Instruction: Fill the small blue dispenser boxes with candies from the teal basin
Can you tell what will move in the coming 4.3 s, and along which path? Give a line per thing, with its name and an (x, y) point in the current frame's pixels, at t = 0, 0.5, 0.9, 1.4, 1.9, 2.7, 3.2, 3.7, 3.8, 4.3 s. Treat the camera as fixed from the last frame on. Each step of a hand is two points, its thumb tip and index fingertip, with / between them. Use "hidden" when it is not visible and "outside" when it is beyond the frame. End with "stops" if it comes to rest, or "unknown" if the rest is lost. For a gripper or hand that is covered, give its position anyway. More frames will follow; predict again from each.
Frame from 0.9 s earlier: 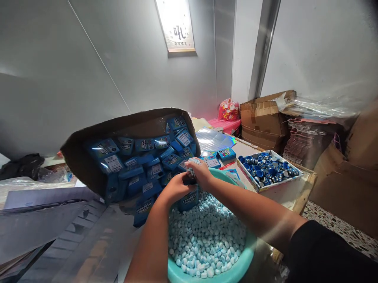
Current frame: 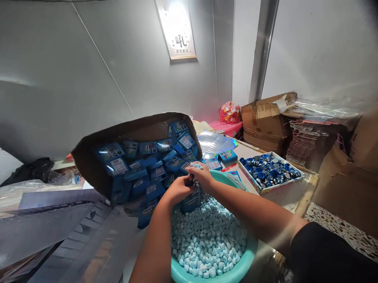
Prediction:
small blue dispenser box: (191, 199) (190, 199) (190, 199) (190, 199) (190, 198) (189, 198) (190, 198) (183, 189) (176, 191) (180, 213)
left hand: (199, 190)/(199, 185) (199, 189)/(200, 184) (199, 188)/(201, 183) (198, 190)/(201, 181) (197, 190)/(201, 182) (195, 190)/(197, 183) (196, 190)/(197, 179) (187, 183)/(181, 174) (175, 184)/(168, 173) (178, 199)/(168, 193)
right hand: (186, 168)/(191, 168) (189, 163)/(191, 170) (192, 158)/(193, 170) (194, 156)/(192, 169) (192, 159)/(190, 173) (188, 160)/(182, 173) (181, 164)/(179, 177) (189, 181)/(194, 182) (188, 194)/(193, 191) (190, 239)/(183, 224)

